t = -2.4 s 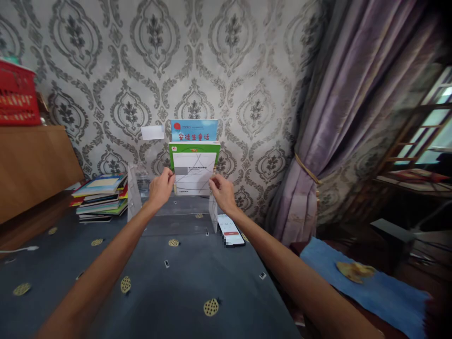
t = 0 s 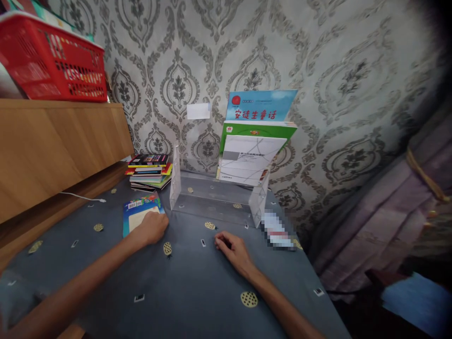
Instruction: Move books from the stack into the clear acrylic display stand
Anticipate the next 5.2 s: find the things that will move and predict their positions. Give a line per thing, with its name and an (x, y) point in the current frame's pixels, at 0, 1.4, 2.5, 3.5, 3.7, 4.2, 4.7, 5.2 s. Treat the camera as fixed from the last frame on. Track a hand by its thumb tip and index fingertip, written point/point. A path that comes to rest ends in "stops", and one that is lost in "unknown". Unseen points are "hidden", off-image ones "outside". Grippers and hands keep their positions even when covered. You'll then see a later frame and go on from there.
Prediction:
blue children's book with orange carp on cover: (143, 216) (231, 282) (229, 282) (225, 281) (225, 280) (224, 280) (226, 283) (217, 318)
left hand: (165, 226)/(163, 226) (192, 257)/(185, 262) (193, 250)/(201, 246) (190, 231)/(198, 227) (189, 230)/(195, 224) (189, 233)/(194, 229) (195, 244)/(200, 241) (198, 251)/(210, 249)
right hand: (215, 239)/(214, 243) (202, 259)/(197, 259) (230, 275)/(229, 255) (211, 266)/(213, 247) (192, 261)/(195, 242) (191, 262)/(194, 243) (249, 277)/(245, 255) outside/(246, 308)

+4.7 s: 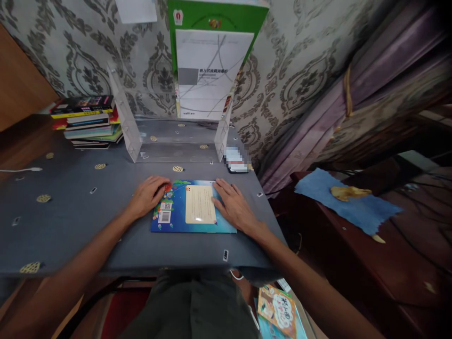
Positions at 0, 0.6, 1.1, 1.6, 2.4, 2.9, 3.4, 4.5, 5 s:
blue children's book with orange carp on cover: (194, 206) (187, 228) (164, 226) (164, 228) (162, 226) (163, 228) (179, 266) (193, 233) (199, 204)
left hand: (165, 186)/(170, 183) (170, 191)/(181, 187) (184, 201)/(194, 194) (194, 220)/(197, 201) (162, 200)/(167, 188) (144, 201)/(152, 191) (159, 226)/(168, 213) (169, 204)/(178, 194) (182, 178)/(189, 173)
right hand: (215, 198)/(212, 184) (210, 240)/(212, 218) (180, 240)/(172, 231) (137, 208)/(134, 201) (171, 191)/(162, 185) (173, 206)/(169, 192) (209, 288)/(197, 241) (220, 230)/(204, 212) (232, 200)/(212, 187)

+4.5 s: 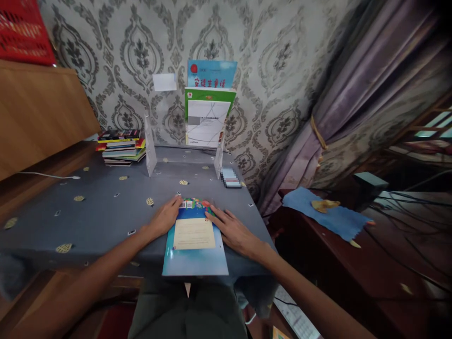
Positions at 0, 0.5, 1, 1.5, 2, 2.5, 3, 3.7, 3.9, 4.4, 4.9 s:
blue children's book with orange carp on cover: (194, 233) (200, 211) (201, 212) (200, 211) (200, 209) (201, 208) (202, 208) (201, 206) (201, 206) (201, 209) (200, 211)
left hand: (176, 207)/(183, 201) (187, 189)/(193, 186) (186, 190)/(194, 186) (191, 192)/(193, 185) (187, 228)/(192, 208) (218, 255)/(229, 237) (194, 259)/(211, 237) (172, 249)/(182, 235) (171, 247)/(184, 233) (189, 202)/(192, 197) (188, 190)/(192, 186)
right hand: (217, 231)/(203, 213) (227, 209)/(211, 196) (203, 193)/(204, 184) (206, 193)/(206, 185) (206, 193)/(206, 185) (206, 191)/(206, 184) (206, 193)/(206, 185) (167, 250)/(169, 220) (187, 249)/(186, 220) (204, 201)/(205, 190) (205, 194)/(205, 186)

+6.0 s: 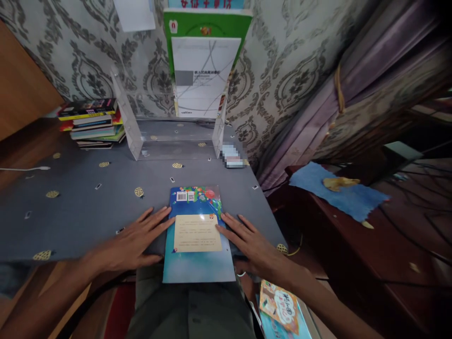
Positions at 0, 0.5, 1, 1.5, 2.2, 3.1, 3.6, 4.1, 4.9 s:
blue children's book with orange carp on cover: (198, 232) (200, 219) (196, 156) (193, 162) (193, 184) (190, 190) (193, 181) (191, 185) (188, 185)
left hand: (162, 255)/(176, 220) (167, 232)/(177, 205) (172, 163)/(177, 162) (165, 161)/(175, 160) (166, 162)/(173, 163) (176, 173)/(174, 169) (190, 214)/(195, 192) (181, 203)/(178, 212) (183, 204)/(184, 207)
right hand: (232, 258)/(215, 226) (229, 232)/(219, 209) (213, 173)/(208, 172) (211, 174)/(207, 177) (209, 190)/(203, 195) (208, 196)/(207, 197) (195, 180)/(196, 191) (196, 186)/(199, 192) (188, 190)/(194, 193)

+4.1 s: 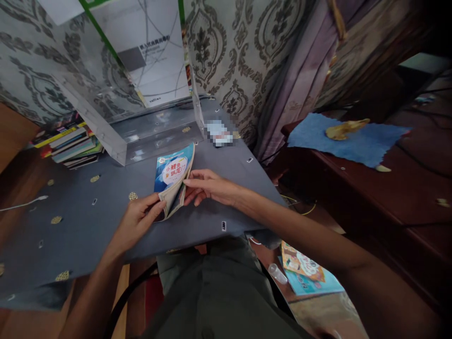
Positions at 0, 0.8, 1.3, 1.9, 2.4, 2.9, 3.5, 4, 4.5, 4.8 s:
left hand: (166, 202)/(168, 210) (167, 202)/(173, 204) (174, 199)/(177, 190) (184, 202)/(187, 195) (189, 204)/(190, 206) (185, 203)/(187, 205) (197, 217)/(196, 205) (196, 218)/(197, 205) (190, 214)/(195, 205) (191, 214)/(197, 206)
right hand: (178, 181)/(184, 185) (172, 187)/(181, 187) (191, 194)/(197, 190) (196, 194)/(197, 190) (200, 196)/(200, 196) (190, 195)/(186, 191) (203, 195)/(203, 198) (213, 211)/(210, 213) (208, 211)/(205, 209) (200, 209)/(193, 205)

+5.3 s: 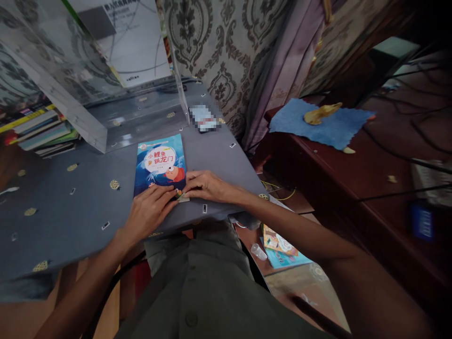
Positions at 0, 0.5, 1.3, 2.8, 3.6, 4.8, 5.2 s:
blue children's book with orange carp on cover: (161, 168) (160, 171) (154, 172) (146, 170) (147, 179) (138, 168) (139, 150)
left hand: (177, 201)/(179, 193) (174, 203)/(181, 194) (187, 153)/(179, 149) (180, 159)/(179, 155) (145, 174)/(144, 165) (103, 144)/(112, 147) (117, 157)/(116, 142)
right hand: (182, 196)/(182, 197) (191, 203)/(187, 200) (167, 218)/(167, 216) (185, 166)/(180, 160) (177, 174)/(178, 160) (154, 166)/(157, 167) (166, 147)/(168, 153)

